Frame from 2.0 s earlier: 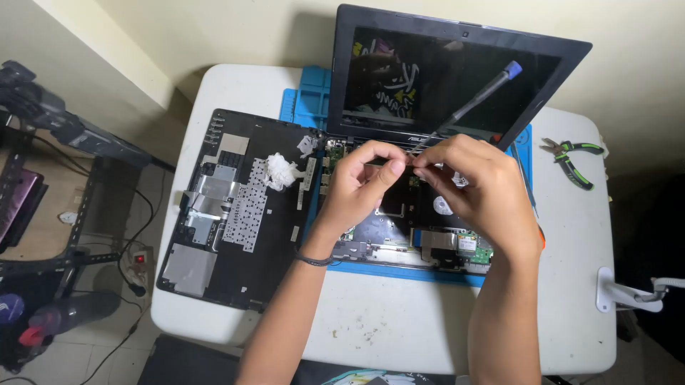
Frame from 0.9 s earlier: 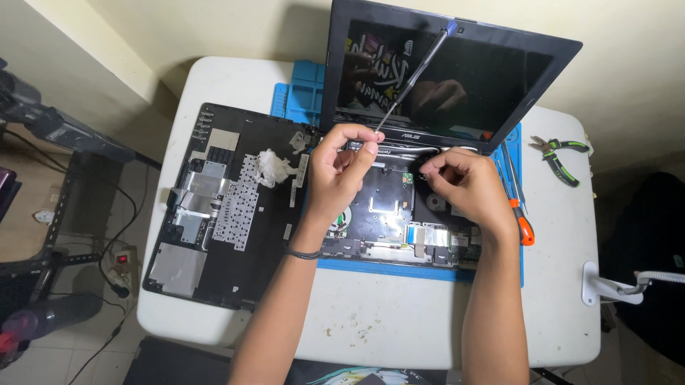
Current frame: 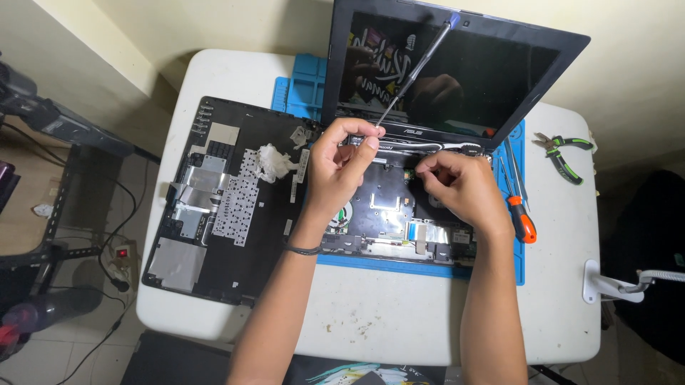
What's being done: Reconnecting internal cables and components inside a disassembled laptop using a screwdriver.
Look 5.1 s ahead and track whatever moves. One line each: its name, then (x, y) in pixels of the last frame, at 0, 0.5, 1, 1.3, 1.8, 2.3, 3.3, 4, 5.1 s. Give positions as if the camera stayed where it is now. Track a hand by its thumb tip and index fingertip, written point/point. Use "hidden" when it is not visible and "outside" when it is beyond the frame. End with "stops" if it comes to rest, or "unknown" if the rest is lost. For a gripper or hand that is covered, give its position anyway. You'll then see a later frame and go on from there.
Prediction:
long black screwdriver with blue cap: (413, 75) (413, 75) (412, 75) (412, 75) (414, 76) (415, 75) (460, 142) (467, 146) (456, 123)
left hand: (375, 140)/(376, 134) (375, 140)/(375, 133) (373, 140)/(375, 134) (373, 139)/(375, 133) (375, 139)/(377, 134) (375, 139)/(377, 134) (393, 170)/(403, 160) (404, 164)/(412, 161) (402, 160)/(402, 159)
right hand: (426, 175)/(420, 171) (411, 174)/(410, 174) (409, 174)/(409, 178) (413, 176)/(413, 176) (413, 176)/(412, 175) (412, 173)/(411, 168) (484, 130)/(476, 125) (491, 134)/(480, 139) (438, 149)/(459, 138)

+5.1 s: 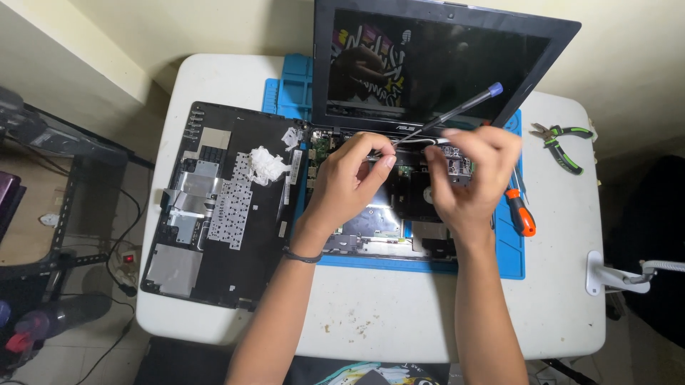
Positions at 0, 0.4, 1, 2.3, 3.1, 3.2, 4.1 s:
long black screwdriver with blue cap: (444, 117) (441, 111) (448, 108) (432, 103) (427, 100) (424, 97) (422, 96)
left hand: (392, 157)/(391, 156) (393, 161)/(394, 160) (394, 160)/(397, 160) (387, 155)/(392, 154) (383, 152)/(389, 153) stops
right hand: (428, 144)/(448, 132) (402, 157)/(394, 156) (402, 161)/(398, 159) (407, 212)/(411, 215) (405, 214)/(405, 209) stops

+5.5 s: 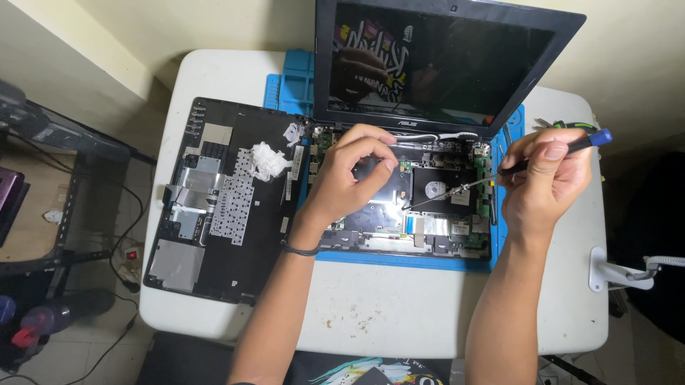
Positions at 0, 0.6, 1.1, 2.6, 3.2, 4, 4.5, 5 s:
long black screwdriver with blue cap: (508, 172) (530, 163) (535, 163) (474, 182) (477, 180) (500, 172) (524, 164) (471, 166)
left hand: (389, 161)/(394, 166) (404, 186)/(416, 180) (390, 176)/(409, 167) (368, 180)/(391, 174) (367, 192)/(383, 186) (371, 192)/(388, 191) (364, 174)/(375, 176) (376, 166)/(373, 166)
right hand: (557, 141)/(539, 150) (612, 143)/(575, 146) (620, 147)/(582, 147) (514, 164)/(492, 169) (523, 162)/(498, 166) (571, 152)/(543, 156) (602, 148)/(575, 149) (501, 133)/(527, 135)

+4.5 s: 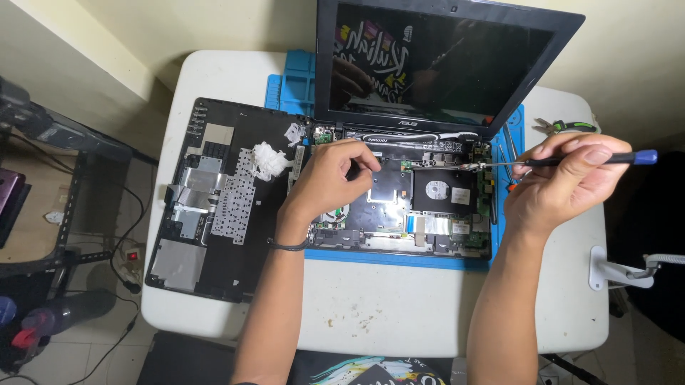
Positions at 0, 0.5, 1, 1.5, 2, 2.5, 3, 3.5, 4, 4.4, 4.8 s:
long black screwdriver with blue cap: (524, 163) (472, 165) (454, 177) (451, 179) (439, 183) stops
left hand: (365, 173)/(376, 175) (377, 166)/(374, 166) (370, 165)/(374, 158) (382, 174)/(379, 168) (391, 184)/(386, 176) (395, 177)/(397, 175) (394, 173)/(400, 171) (388, 179)/(392, 177) (373, 157)/(378, 148) (366, 163)/(374, 155) (366, 161)/(375, 154)
right hand: (601, 146)/(575, 148) (501, 132)/(527, 135) (478, 149)/(504, 159) (468, 151)/(509, 171) (412, 169)/(406, 161) (394, 172)/(390, 171) (397, 169)/(393, 168) (394, 169)/(389, 169) (392, 190)/(387, 190) (380, 205)/(381, 207) (380, 211)/(382, 212)

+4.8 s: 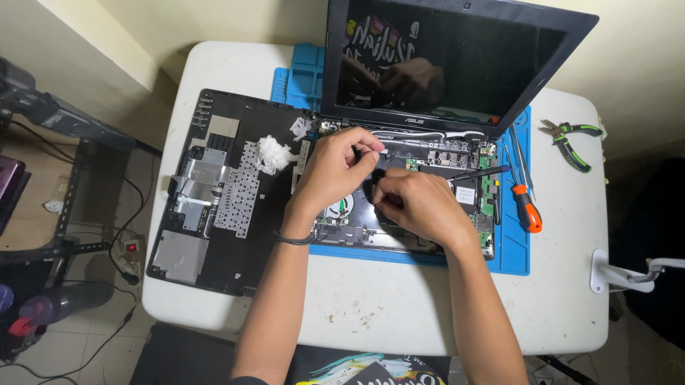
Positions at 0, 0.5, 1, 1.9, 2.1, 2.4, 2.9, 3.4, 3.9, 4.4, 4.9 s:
long black screwdriver with blue cap: (443, 182) (443, 182) (443, 182) (443, 182) (443, 182) (443, 182) (443, 182) (441, 182) (446, 181) (471, 155) (457, 92)
left hand: (372, 157)/(381, 151) (372, 160)/(381, 153) (369, 153)/(380, 148) (370, 154)/(381, 149) (371, 154)/(381, 150) (370, 153)/(380, 149) (371, 154)/(381, 149) (335, 121)/(356, 117) (393, 155)/(403, 149) (391, 153)/(399, 165) (354, 128)/(362, 142)
right hand: (383, 208)/(385, 209) (387, 206)/(386, 208) (385, 208)/(383, 208) (382, 205)/(380, 203) (385, 203)/(381, 203) (383, 204)/(381, 202) (389, 201)/(386, 196) (415, 194)/(414, 193) (418, 184)/(418, 184) (417, 156)/(430, 140) (501, 128)/(508, 123)

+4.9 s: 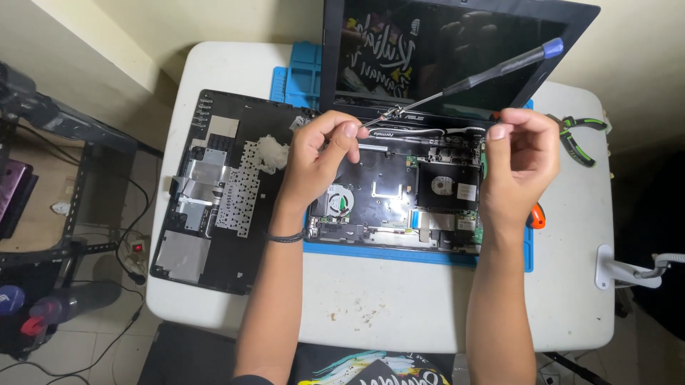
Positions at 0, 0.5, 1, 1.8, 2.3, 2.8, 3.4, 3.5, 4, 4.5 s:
long black screwdriver with blue cap: (455, 88) (469, 122) (474, 130) (500, 131) (512, 133) (551, 155) (517, 157) (515, 158) (507, 158) (502, 128)
left hand: (352, 126)/(361, 140) (374, 139)/(383, 146) (369, 139)/(387, 143) (360, 129)/(368, 128) (331, 113)/(340, 122) (379, 137)/(376, 143) (407, 179)/(397, 179) stops
right hand: (501, 124)/(508, 118) (473, 136)/(477, 113) (483, 128)/(477, 118) (522, 124)/(518, 124) (546, 125)/(542, 126) (597, 149)/(587, 150) (546, 152)/(541, 150) (540, 151)/(533, 149) (531, 153)/(524, 150) (499, 120)/(569, 81)

